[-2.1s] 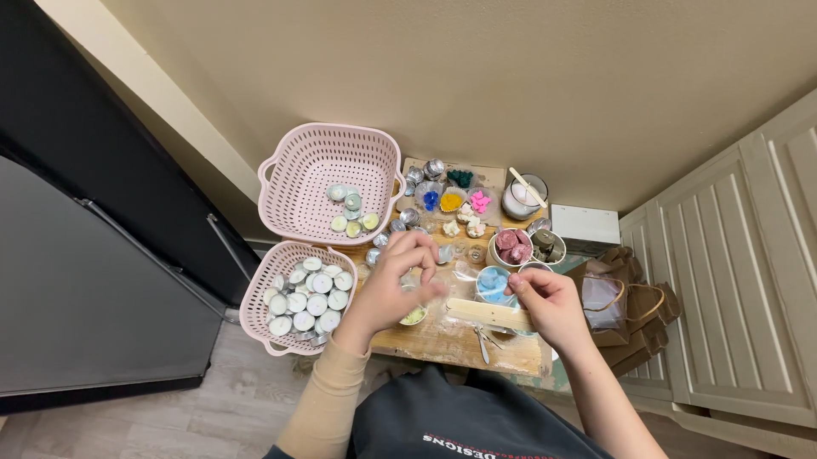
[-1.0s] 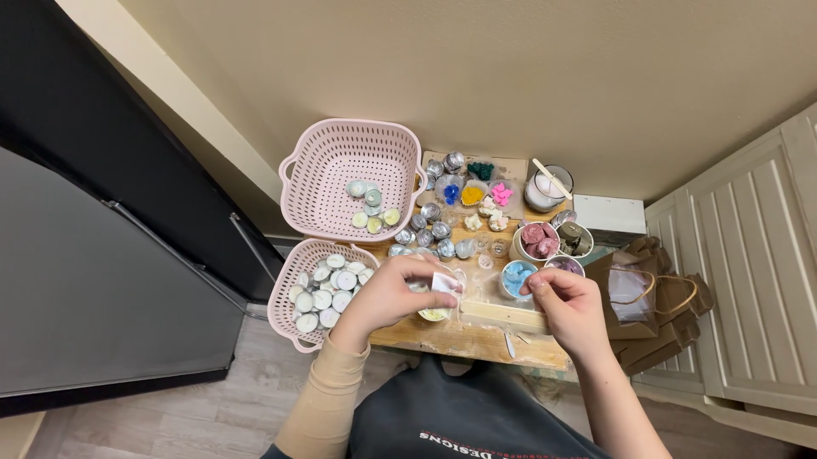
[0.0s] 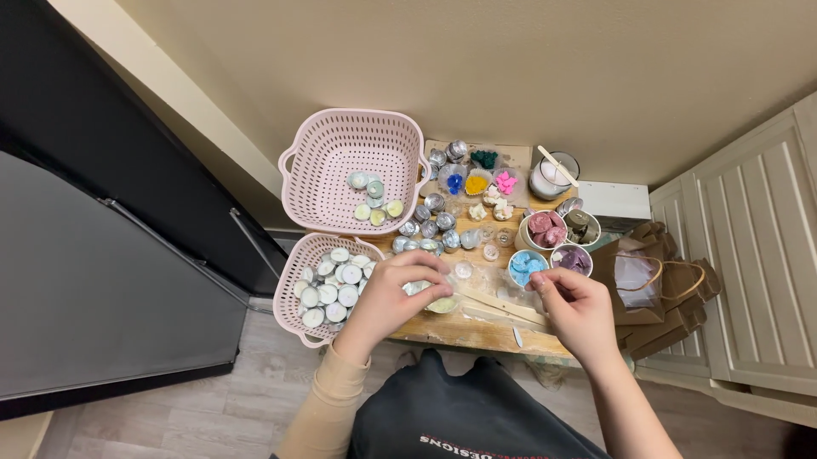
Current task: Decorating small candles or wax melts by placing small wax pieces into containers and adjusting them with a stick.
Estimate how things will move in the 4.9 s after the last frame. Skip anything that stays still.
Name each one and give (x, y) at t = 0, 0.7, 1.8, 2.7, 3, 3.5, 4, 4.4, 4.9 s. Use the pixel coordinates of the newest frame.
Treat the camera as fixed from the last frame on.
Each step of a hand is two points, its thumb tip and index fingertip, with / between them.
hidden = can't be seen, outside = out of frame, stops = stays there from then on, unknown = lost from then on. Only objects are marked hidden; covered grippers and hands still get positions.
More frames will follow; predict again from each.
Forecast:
clear plastic bag of wooden sticks: (500, 306) (546, 302) (536, 286) (603, 206) stops
wooden craft stick: (483, 298) (468, 251) (335, 426) (431, 337) (453, 310) (479, 297) (487, 288) (475, 291) (480, 270)
tealight tin with yellow wax: (420, 298) (420, 298) (420, 298) (420, 298) (420, 298) (437, 289) (430, 288) (429, 293) (422, 294)
left hand: (447, 291)/(446, 284) (425, 254)/(422, 247) (301, 394)/(299, 384) (410, 323)/(413, 317) (429, 298)/(430, 293) (434, 291)/(437, 288) (437, 292)/(433, 289) (437, 291)/(434, 285) (444, 312)/(440, 286)
right hand: (535, 279)/(530, 285) (596, 280)/(583, 296) (562, 269)/(573, 270) (436, 347)/(437, 337) (467, 319)/(463, 327) (485, 314)/(476, 325) (490, 307)/(482, 320) (452, 293)/(462, 293) (470, 291)/(475, 296)

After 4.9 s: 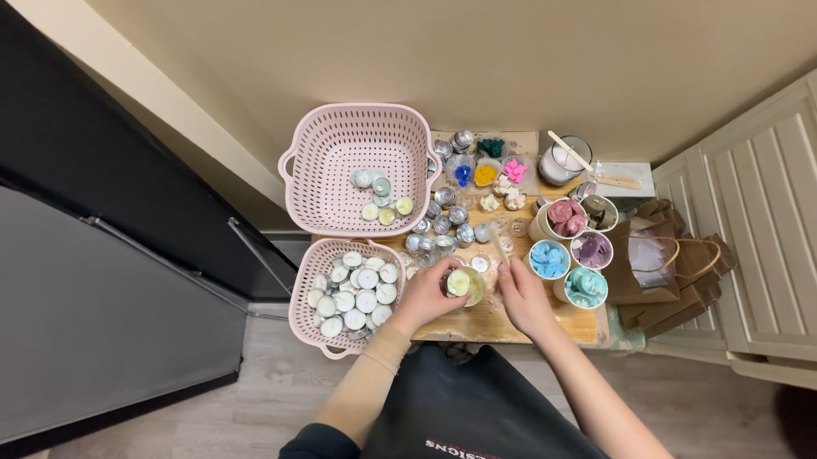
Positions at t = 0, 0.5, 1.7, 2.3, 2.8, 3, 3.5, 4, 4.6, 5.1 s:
wooden craft stick: (502, 252) (483, 309) (470, 311) (476, 304) (476, 308) (481, 299) (478, 288) stops
tealight tin with yellow wax: (458, 283) (477, 288) (462, 285) (460, 284) (469, 281) (468, 276) (473, 285) (471, 285) (472, 277) (475, 273)
left hand: (470, 298)/(463, 271) (479, 303)/(465, 286) (465, 305)/(450, 295) (453, 301)/(459, 287) (463, 301)/(457, 288) (461, 296)/(461, 292) (457, 305)/(460, 290) (455, 309)/(457, 291) (454, 305)/(449, 281) (453, 303)/(450, 276)
right hand: (494, 274)/(498, 279) (496, 318)/(492, 310) (479, 329)/(481, 313) (491, 314)/(487, 305) (486, 319)/(482, 310) (487, 312)/(488, 305) (498, 297)/(493, 289) (498, 297)/(492, 290) (500, 297)/(496, 293) (498, 291)/(494, 284)

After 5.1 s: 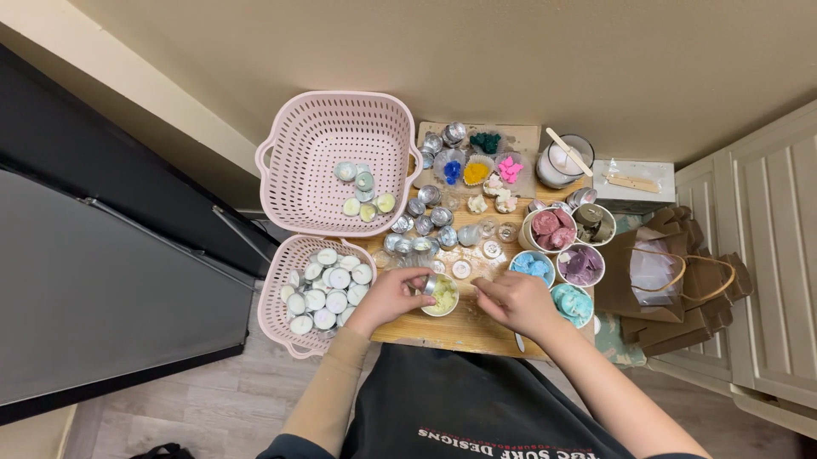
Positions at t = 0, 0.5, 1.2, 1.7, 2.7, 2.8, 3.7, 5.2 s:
wooden craft stick: (463, 288) (461, 293) (454, 301) (449, 298) (450, 286) (449, 285) (468, 295) (479, 304)
tealight tin with yellow wax: (430, 286) (427, 282) (430, 290) (430, 289) (428, 286) (429, 286) (425, 288) (406, 302)
left hand: (434, 303)/(435, 274) (433, 300)/(433, 273) (439, 310)/(437, 281) (440, 308)/(434, 278) (421, 297)/(434, 276) (421, 296)/(435, 276) (427, 302)/(428, 275) (438, 252)/(420, 242)
right hand: (480, 295)/(477, 287) (478, 300)/(474, 290) (465, 310)/(460, 301) (460, 311)/(455, 298) (463, 302)/(461, 291) (460, 298)/(459, 287) (487, 307)/(481, 294) (493, 312)/(495, 316)

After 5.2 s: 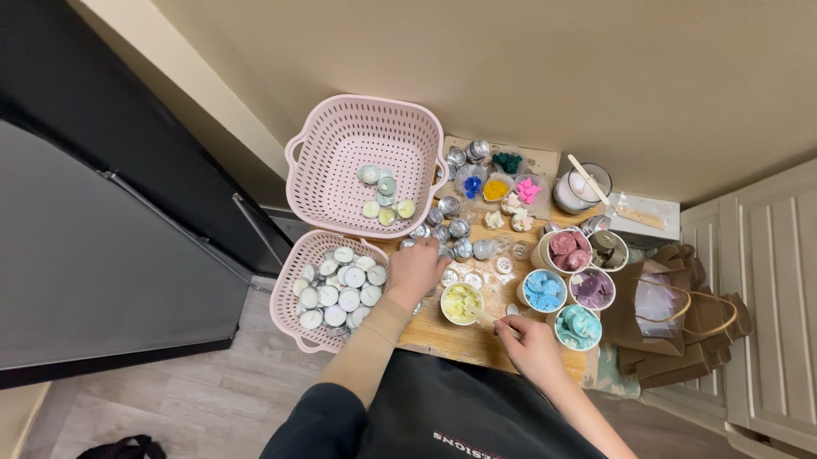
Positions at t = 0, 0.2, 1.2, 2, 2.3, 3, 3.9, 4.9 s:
wooden craft stick: (484, 316) (485, 314) (498, 296) (484, 311) (496, 326) (496, 324) (504, 336) (495, 327)
tealight tin with yellow wax: (406, 209) (406, 209) (410, 205) (462, 302) (477, 312) (488, 324) (486, 328) (478, 321)
left hand: (449, 261)/(432, 250) (420, 238)/(407, 223) (417, 221)/(417, 201) (479, 318)/(477, 290) (489, 327)/(490, 310) (507, 337)/(503, 324) (495, 337)/(498, 326) (490, 326)/(488, 316)
right hand: (498, 326)/(499, 331) (498, 321)/(499, 324) (508, 315)/(502, 319) (496, 326)/(501, 322) (507, 344)/(509, 339) (509, 342)/(512, 345) (516, 345)/(519, 348) (506, 333)/(503, 336)

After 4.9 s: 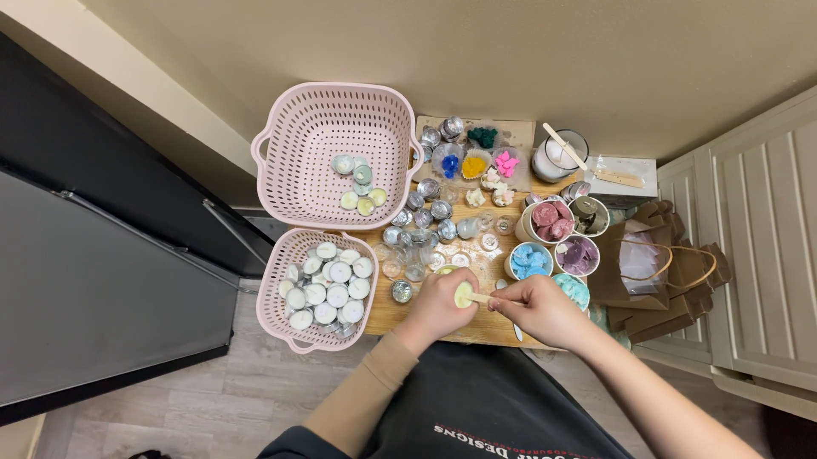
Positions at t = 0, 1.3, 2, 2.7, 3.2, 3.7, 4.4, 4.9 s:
left hand: (476, 298)/(473, 288) (467, 321)/(476, 307) (473, 292)/(464, 286) (474, 304)/(477, 275) (480, 301)/(472, 285) (479, 294)/(472, 283) (481, 301)/(473, 290) (475, 288)/(465, 279)
right hand: (493, 303)/(490, 307) (494, 310)/(484, 308) (481, 301)/(477, 304) (492, 294)/(494, 292) (499, 296)/(499, 294) (498, 298)/(507, 305) (495, 297)/(494, 299) (487, 293)/(484, 298)

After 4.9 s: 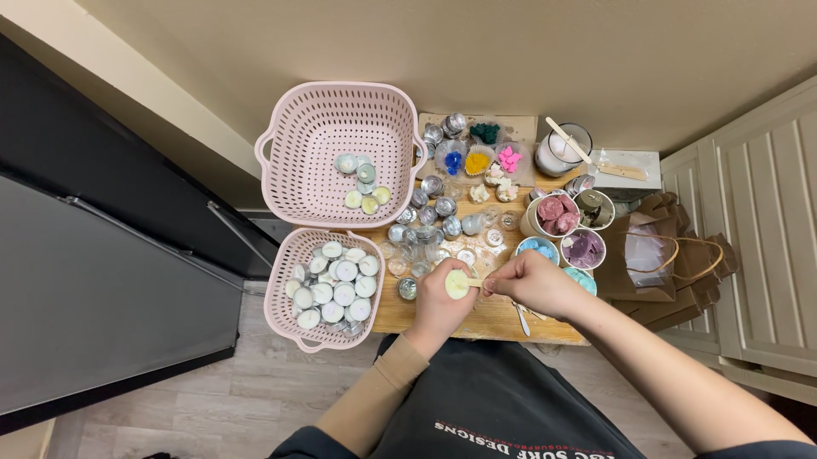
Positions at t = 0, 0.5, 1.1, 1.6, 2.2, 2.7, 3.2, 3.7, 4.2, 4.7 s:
wooden craft stick: (475, 283) (478, 270) (480, 271) (485, 270) (491, 277) (487, 279) (481, 273) (480, 287) (470, 273) (473, 267)
tealight tin with yellow wax: (457, 284) (462, 275) (466, 276) (469, 271) (480, 281) (478, 290) (470, 279) (470, 298) (462, 283) (464, 275)
left hand: (477, 284)/(468, 275) (480, 273)/(470, 263) (488, 276)/(478, 267) (494, 275)/(486, 272) (501, 285)/(490, 279) (499, 301)/(486, 290) (493, 284)/(483, 276) (487, 309)/(479, 294) (466, 289)/(464, 280) (451, 285)/(459, 269)
right hand: (490, 288)/(487, 293) (496, 290)/(495, 283) (507, 296)/(504, 279) (512, 294)/(507, 274) (513, 293)/(511, 281) (518, 292)/(512, 284) (497, 283)/(498, 283) (507, 296)/(504, 290) (496, 282)/(491, 275) (495, 273)/(488, 264)

